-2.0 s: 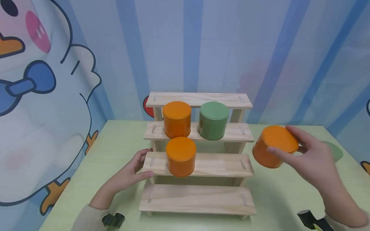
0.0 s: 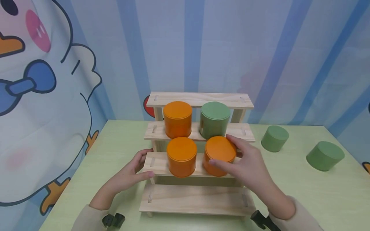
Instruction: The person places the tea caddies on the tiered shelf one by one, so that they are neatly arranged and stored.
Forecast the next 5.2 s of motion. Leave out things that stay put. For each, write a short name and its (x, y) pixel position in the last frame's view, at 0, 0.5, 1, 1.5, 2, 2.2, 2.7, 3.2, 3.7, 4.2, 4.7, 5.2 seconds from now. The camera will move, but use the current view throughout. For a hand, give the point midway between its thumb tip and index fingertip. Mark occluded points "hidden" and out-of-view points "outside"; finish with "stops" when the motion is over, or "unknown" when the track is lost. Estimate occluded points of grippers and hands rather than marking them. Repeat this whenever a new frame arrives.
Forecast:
right hand: (215, 144) (212, 145) (211, 145) (211, 145) (215, 143) (221, 141) (245, 133) (274, 128) (276, 126) (274, 125) (273, 125) (272, 127)

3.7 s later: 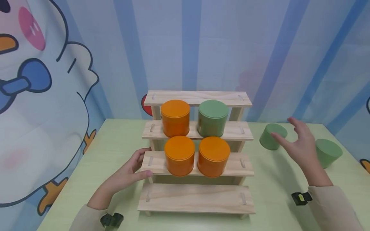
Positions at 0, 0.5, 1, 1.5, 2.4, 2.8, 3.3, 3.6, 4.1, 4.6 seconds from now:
green tea caddy: (273, 137) (273, 137) (273, 137) (273, 137) (273, 137) (273, 137) (277, 135) (282, 131) (285, 132) (286, 141)
right hand: (274, 124) (272, 123) (271, 123) (270, 125) (269, 129) (269, 129) (274, 126) (278, 124) (282, 123) (280, 131)

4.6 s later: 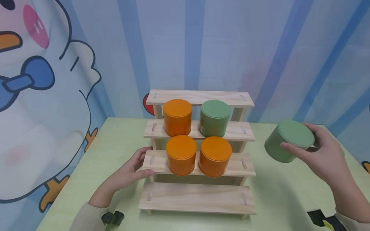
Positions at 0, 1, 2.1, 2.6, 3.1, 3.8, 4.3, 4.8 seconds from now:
green tea caddy: (289, 141) (262, 172) (213, 193) (193, 198) (187, 195) stops
right hand: (282, 132) (256, 161) (209, 183) (188, 189) (181, 188) (180, 185) stops

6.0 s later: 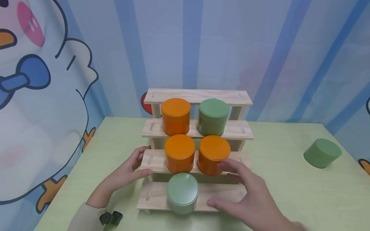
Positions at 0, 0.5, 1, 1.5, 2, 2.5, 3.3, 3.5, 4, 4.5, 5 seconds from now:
right hand: (210, 173) (251, 149) (277, 134) (298, 130) (316, 131) (324, 137) (323, 141) (322, 141) (319, 142) (319, 145) (319, 145)

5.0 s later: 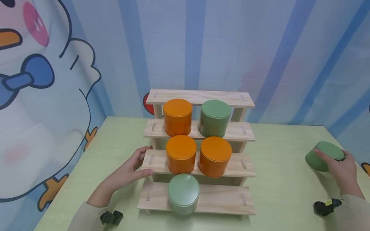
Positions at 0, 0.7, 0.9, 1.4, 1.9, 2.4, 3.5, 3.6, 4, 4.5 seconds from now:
green tea caddy: (324, 156) (320, 146) (318, 142) (313, 137) (306, 142) (294, 152) (253, 183) (250, 184) (237, 191) (225, 194)
right hand: (321, 148) (316, 138) (313, 134) (308, 129) (301, 132) (287, 143) (247, 171) (243, 173) (229, 179) (218, 183)

